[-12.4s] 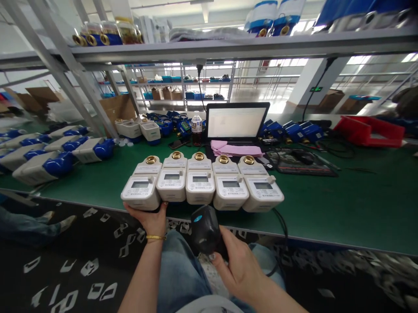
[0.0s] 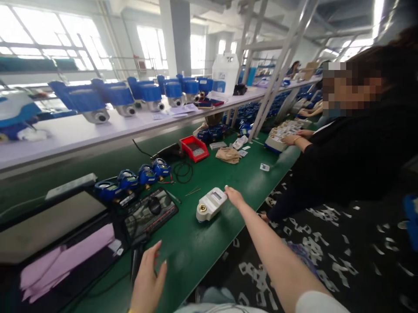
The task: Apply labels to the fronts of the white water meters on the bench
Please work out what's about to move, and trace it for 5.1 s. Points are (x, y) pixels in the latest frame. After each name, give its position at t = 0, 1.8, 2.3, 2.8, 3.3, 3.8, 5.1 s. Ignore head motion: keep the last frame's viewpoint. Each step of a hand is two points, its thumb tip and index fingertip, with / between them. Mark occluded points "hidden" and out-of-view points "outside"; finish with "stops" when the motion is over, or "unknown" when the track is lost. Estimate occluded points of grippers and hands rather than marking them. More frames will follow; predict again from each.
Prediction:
white water meter with brass port: (212, 203) (190, 246) (187, 253) stops
white water meter with brass port: hidden hidden hidden (286, 132) (286, 132) (286, 132) (224, 201)
white faceplate label: (265, 167) hidden (270, 171) (270, 164) (300, 142) (280, 157) (245, 305)
left hand: (163, 264)/(160, 245) (174, 243)/(172, 248) (197, 254)/(188, 262) unknown

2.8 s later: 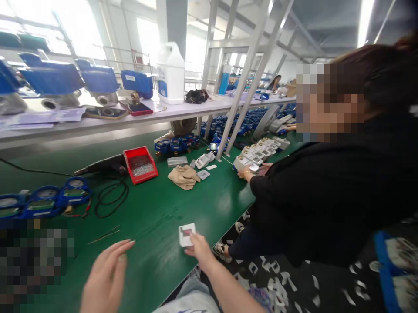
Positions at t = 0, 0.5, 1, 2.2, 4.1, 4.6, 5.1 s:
white water meter with brass port: (246, 165) (246, 165) (246, 165) (148, 255) outside stops
white faceplate label: (187, 235) (165, 273) (135, 285) hidden hidden hidden hidden
row of four white meters with exposed circuit boards: hidden hidden hidden hidden (182, 226) (180, 235) (177, 244)
right hand: (192, 237)/(186, 235) (156, 263)/(150, 268) (146, 277)/(159, 260) (146, 251)/(154, 241) unknown

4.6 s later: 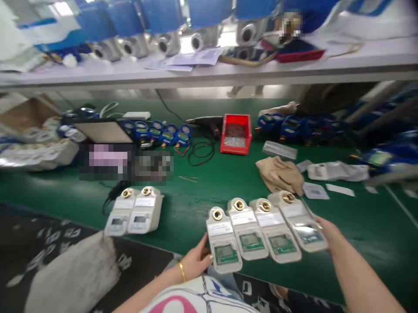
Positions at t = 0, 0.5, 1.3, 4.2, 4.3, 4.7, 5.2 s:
row of five white water meters: (36, 155) (36, 155) (36, 155) (36, 155) (36, 155) (36, 155) (37, 166)
white faceplate label: hidden hidden hidden hidden hidden (59, 180) (68, 170)
row of four white meters with exposed circuit boards: (241, 229) (234, 233) (206, 228) hidden hidden hidden hidden

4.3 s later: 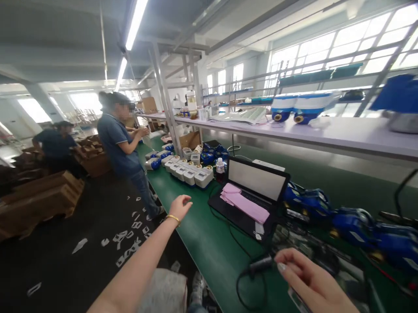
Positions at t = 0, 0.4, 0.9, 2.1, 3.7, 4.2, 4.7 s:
white faceplate label: hidden (205, 195) (210, 188) (213, 183) (193, 207) (231, 272) outside
left hand: (190, 204)/(191, 200) (187, 182)/(193, 171) (191, 172)/(195, 171) (178, 171)/(182, 165) unknown
right hand: (278, 265)/(277, 267) (202, 185)/(208, 177) (204, 181)/(211, 176) (203, 177)/(211, 177) (191, 196)/(192, 194) (228, 234)/(228, 243) outside

